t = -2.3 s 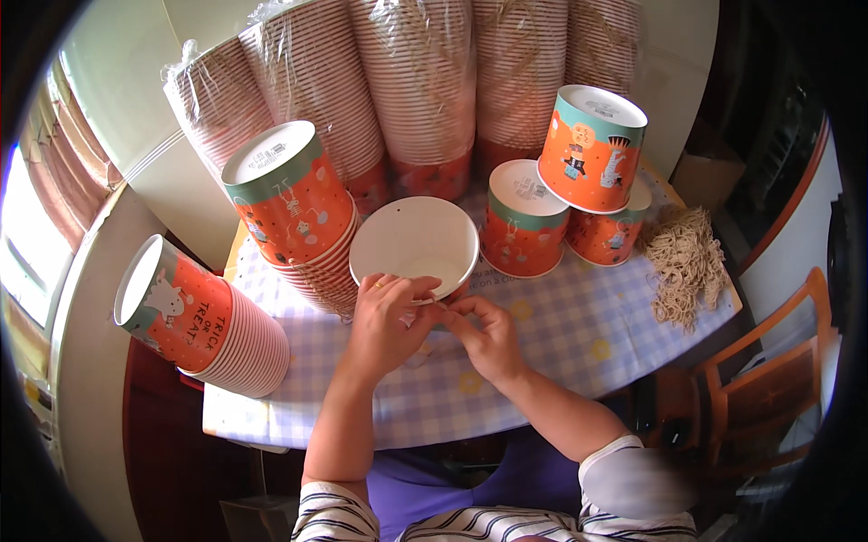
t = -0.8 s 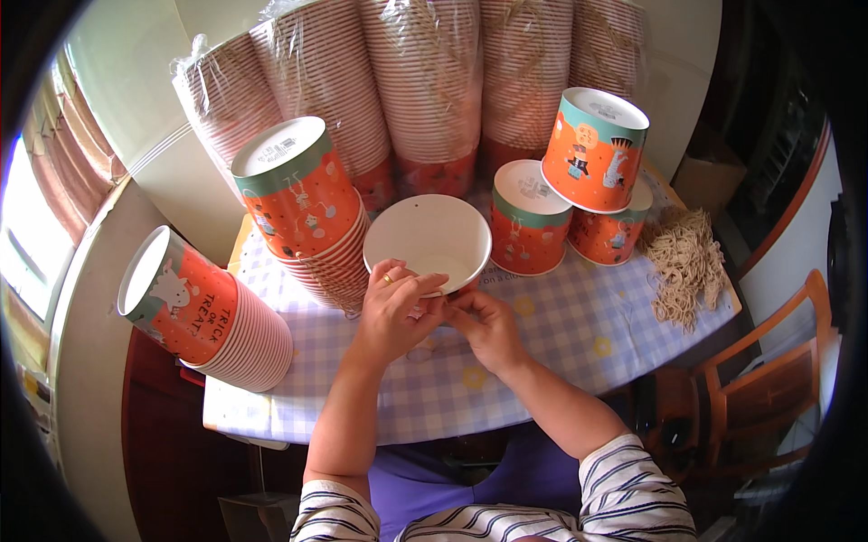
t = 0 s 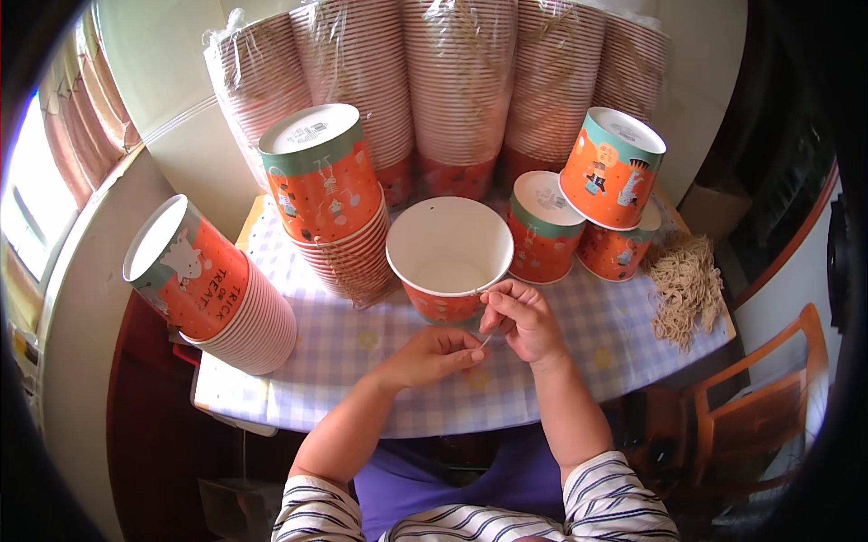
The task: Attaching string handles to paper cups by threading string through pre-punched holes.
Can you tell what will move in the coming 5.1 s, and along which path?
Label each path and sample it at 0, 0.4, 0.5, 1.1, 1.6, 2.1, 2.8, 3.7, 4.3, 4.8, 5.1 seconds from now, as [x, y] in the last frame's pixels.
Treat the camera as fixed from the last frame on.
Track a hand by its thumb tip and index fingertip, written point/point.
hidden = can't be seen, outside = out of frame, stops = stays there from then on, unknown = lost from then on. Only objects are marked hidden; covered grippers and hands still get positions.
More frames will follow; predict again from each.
orange and teal paper cup: [449, 260] [465, 254] stops
piece of twine string: [487, 337] [482, 321] [483, 320] [464, 345] [469, 318] [461, 355] [451, 330] stops
left hand: [480, 349]/[479, 351] [415, 327]/[423, 335] [409, 327]/[414, 334] [455, 337]/[457, 343] [444, 335]/[450, 343] [454, 349]/[457, 357] [445, 313]/[459, 336] [451, 334]/[453, 346] [447, 326]/[453, 336] [448, 335]/[446, 336] [447, 335]/[443, 336]
right hand: [496, 294]/[486, 297] [530, 269]/[522, 271] [534, 268]/[527, 268] [465, 345]/[469, 314] [501, 301]/[502, 302] [499, 339]/[490, 304] [462, 334]/[459, 323] [456, 349]/[448, 318] [464, 332]/[464, 327] stops

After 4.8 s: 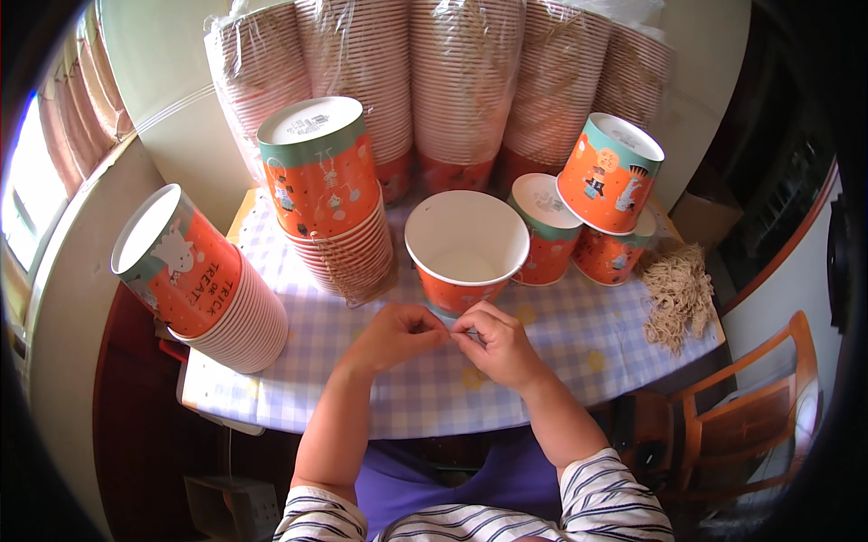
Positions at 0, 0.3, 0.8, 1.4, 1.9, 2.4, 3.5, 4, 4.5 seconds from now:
orange and teal paper cup: [467, 252] [467, 252] [467, 252] [468, 252] [487, 276] [482, 284] [483, 284] [479, 286] [434, 260]
piece of twine string: [450, 332] [448, 333] [445, 331] [539, 294] [560, 265] [440, 259] [425, 260] [425, 274] [435, 295]
left hand: [443, 336]/[441, 337] [442, 335]/[438, 336] [438, 331]/[439, 332] [411, 233]/[408, 229] [423, 258]/[425, 245] [415, 264]/[421, 259] [418, 269]/[422, 262] [404, 286]/[408, 288] [413, 332]/[419, 332]
right hand: [456, 336]/[459, 327] [454, 337]/[457, 331] [454, 336]/[458, 331] [533, 273]/[534, 273] [509, 215]/[508, 216] [450, 261]/[451, 259] [437, 262]/[435, 259] [436, 290]/[436, 265] [476, 289]/[461, 264]

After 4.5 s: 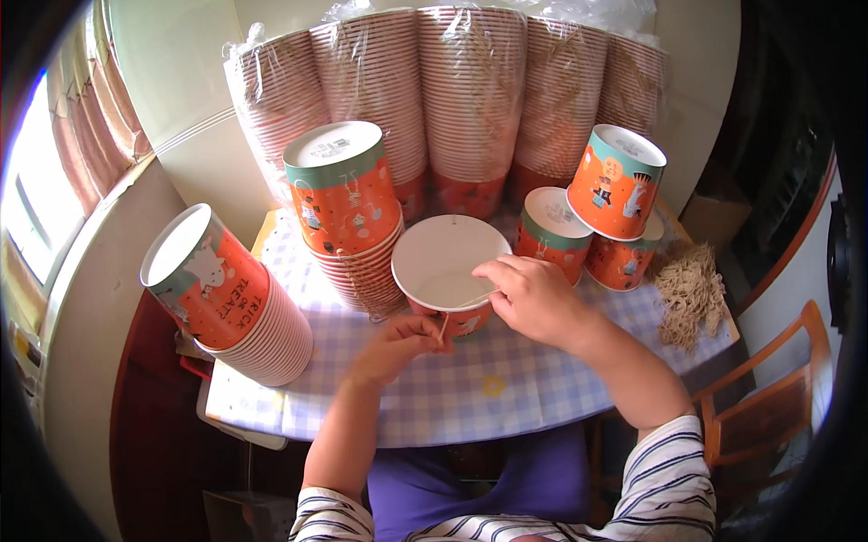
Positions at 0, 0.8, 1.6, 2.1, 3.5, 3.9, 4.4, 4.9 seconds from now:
piece of twine string: [454, 306] [456, 325] [451, 321] [460, 307] [433, 293] [453, 274] [442, 309] [433, 318]
left hand: [434, 343]/[439, 342] [452, 346]/[455, 350] [450, 343]/[454, 342] [428, 330]/[428, 328] [427, 324]/[423, 321] [419, 321]/[416, 320] [417, 318]/[414, 318] [421, 326]/[416, 324]
right hand: [493, 299]/[478, 276] [465, 353]/[464, 343] [479, 341]/[481, 328] [490, 317]/[493, 313] [445, 283]/[446, 271] [490, 235]/[497, 219] [463, 315]/[460, 300] [444, 328]/[444, 319]

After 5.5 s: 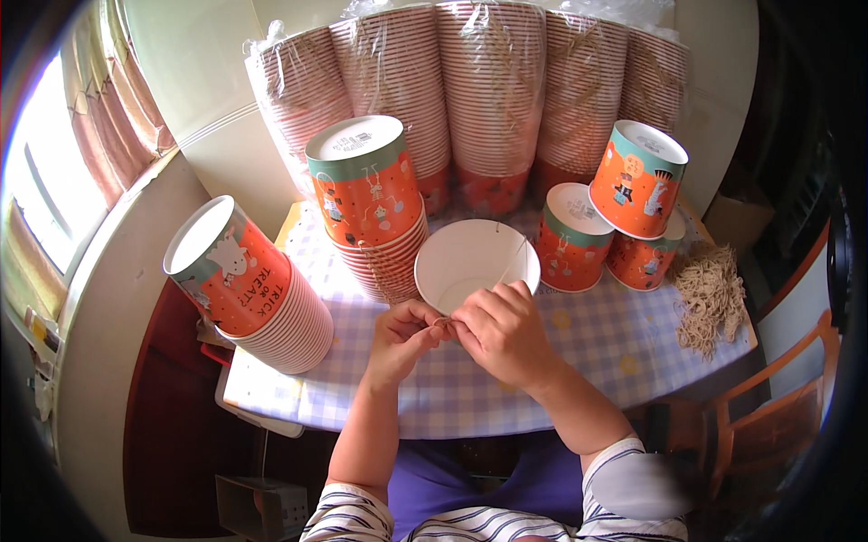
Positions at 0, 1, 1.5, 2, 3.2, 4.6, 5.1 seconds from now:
orange and teal paper cup: [476, 275] [463, 270] [468, 266] [467, 263] [468, 262] [474, 255] [475, 250]
piece of twine string: [499, 278] [445, 308] [452, 294] [464, 272] [457, 272] [461, 267] [465, 266]
left hand: [440, 329]/[437, 324] [437, 330]/[433, 321] [445, 329]/[442, 316] [446, 323]/[444, 308] [440, 325]/[434, 318] [443, 317]/[439, 316] [450, 306]/[448, 304]

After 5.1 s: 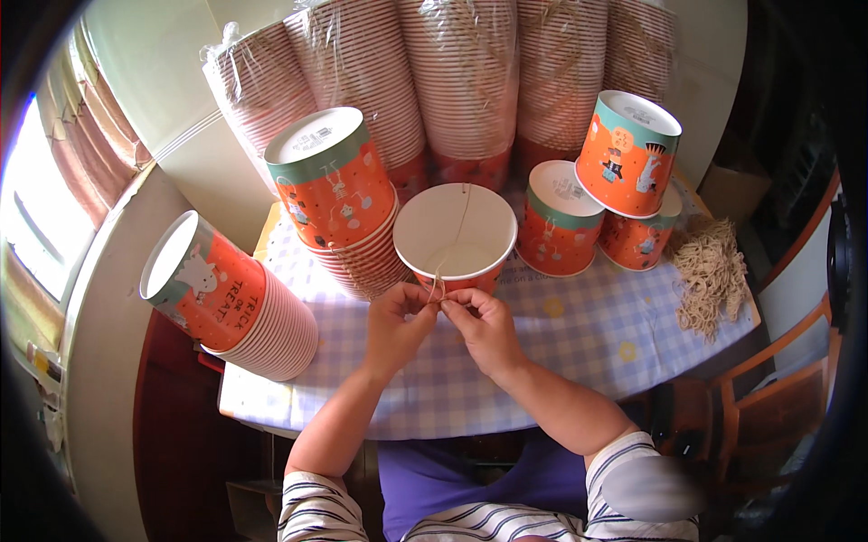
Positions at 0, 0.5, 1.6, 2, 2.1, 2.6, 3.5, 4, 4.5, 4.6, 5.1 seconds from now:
left hand: [432, 302]/[429, 299] [437, 303]/[433, 295] [433, 303]/[435, 301] [441, 310]/[438, 305] [444, 312]/[439, 305] [432, 305]/[434, 310] [439, 306]/[428, 279] [436, 308]/[436, 298] [435, 305]/[423, 300] stops
right hand: [443, 304]/[440, 302] [453, 297]/[446, 299] [448, 304]/[449, 301] [451, 300]/[456, 298] [449, 300]/[455, 299] [454, 303]/[455, 296] [453, 302]/[455, 297] [455, 300]/[456, 293] stops

